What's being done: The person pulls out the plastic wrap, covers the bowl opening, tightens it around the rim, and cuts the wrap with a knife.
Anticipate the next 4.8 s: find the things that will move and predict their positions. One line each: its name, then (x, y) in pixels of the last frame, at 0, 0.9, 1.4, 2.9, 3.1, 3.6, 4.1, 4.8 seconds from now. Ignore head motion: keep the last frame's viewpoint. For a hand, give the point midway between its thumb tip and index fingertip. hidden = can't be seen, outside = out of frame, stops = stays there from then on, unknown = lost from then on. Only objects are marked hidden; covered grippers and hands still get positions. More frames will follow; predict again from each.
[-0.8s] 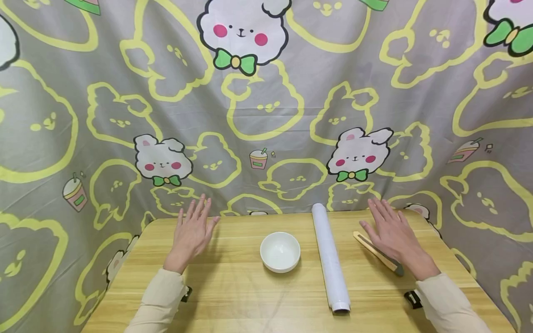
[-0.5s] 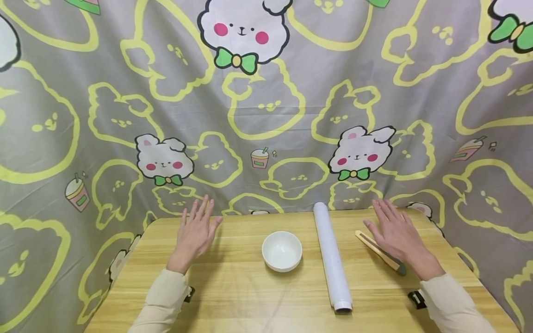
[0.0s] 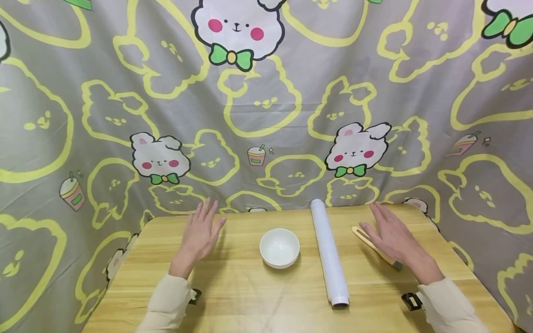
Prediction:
roll of plastic wrap: (328, 250) (327, 250) (327, 251) (296, 224) (292, 222) (288, 219) stops
left hand: (220, 212) (270, 247) (272, 251) (278, 256) (278, 255) (281, 250) (273, 243) (267, 222)
right hand: (369, 215) (331, 252) (329, 256) (301, 226) (297, 224) (293, 220) (295, 219) (303, 218)

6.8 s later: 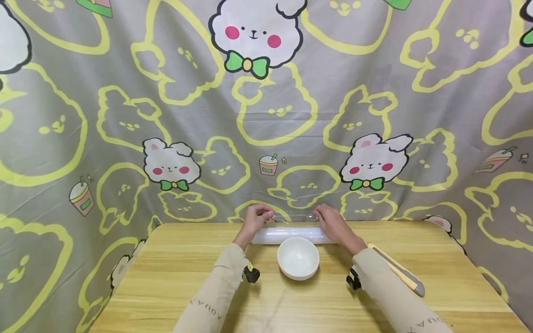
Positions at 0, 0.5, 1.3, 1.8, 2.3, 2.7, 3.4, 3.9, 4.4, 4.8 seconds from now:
left hand: (273, 213) (272, 208) (270, 194) (268, 183) (267, 182) (266, 190) (266, 223) (267, 253) (268, 268) (265, 274)
right hand: (315, 215) (315, 211) (319, 197) (318, 186) (318, 186) (321, 197) (325, 229) (328, 255) (329, 273) (329, 276)

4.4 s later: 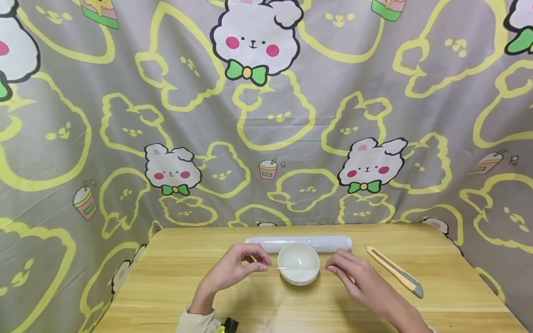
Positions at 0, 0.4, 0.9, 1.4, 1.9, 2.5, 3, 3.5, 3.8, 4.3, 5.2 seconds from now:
left hand: (268, 270) (266, 275) (267, 280) (267, 282) (265, 272) (265, 278) (266, 296) (270, 308) (272, 307) (275, 297) (279, 274)
right hand: (328, 274) (329, 276) (332, 281) (333, 284) (335, 276) (334, 281) (332, 298) (331, 309) (330, 309) (326, 304) (327, 282)

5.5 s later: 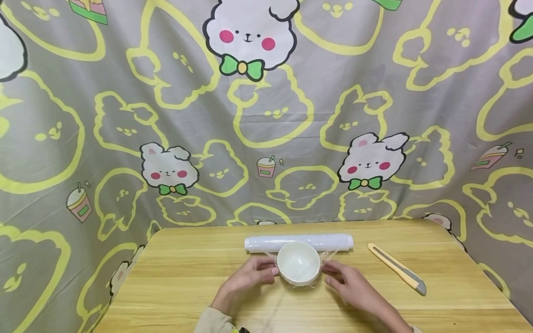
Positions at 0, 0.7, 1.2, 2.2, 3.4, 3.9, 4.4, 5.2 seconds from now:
white bowl: (298, 264) (298, 263) (298, 262) (299, 263) (293, 265) (289, 264) (284, 263) (285, 258)
roll of plastic wrap: (298, 240) (298, 240) (298, 240) (298, 240) (296, 244) (310, 253) (314, 265) (314, 271)
left hand: (281, 270) (284, 264) (282, 262) (285, 283) (289, 278) (283, 272) (279, 269) (275, 260)
right hand: (323, 273) (317, 269) (319, 264) (344, 245) (324, 242) (326, 257) (327, 273) (319, 280)

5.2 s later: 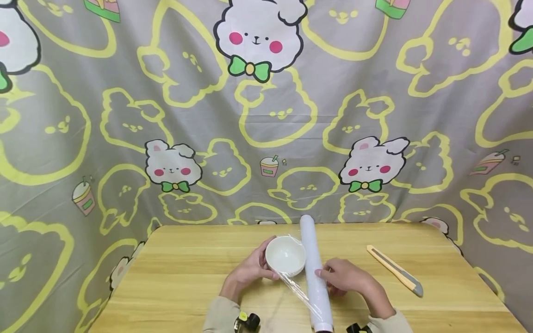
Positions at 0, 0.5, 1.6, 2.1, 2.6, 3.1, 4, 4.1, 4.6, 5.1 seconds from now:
roll of plastic wrap: (315, 270) (314, 269) (320, 263) (319, 266) (323, 264) (324, 264) (332, 267) stops
right hand: (319, 279) (314, 263) (317, 255) (319, 250) (321, 249) (324, 250) (332, 251) (333, 252) stops

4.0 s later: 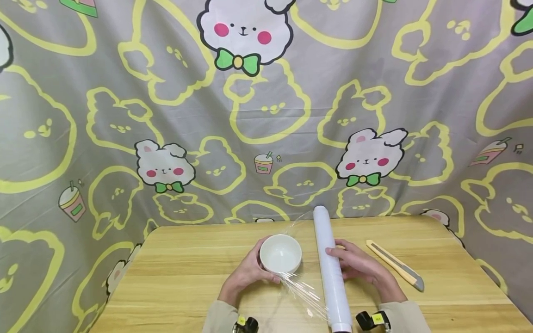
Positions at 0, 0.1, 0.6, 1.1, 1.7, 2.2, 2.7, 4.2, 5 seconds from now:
yellow utility knife: (395, 264) (395, 264) (395, 264) (395, 264) (395, 264) (395, 264) (395, 264) (392, 259) (383, 245)
right hand: (330, 248) (331, 249) (331, 252) (330, 253) (329, 253) (329, 253) (330, 252) (394, 260) (383, 242)

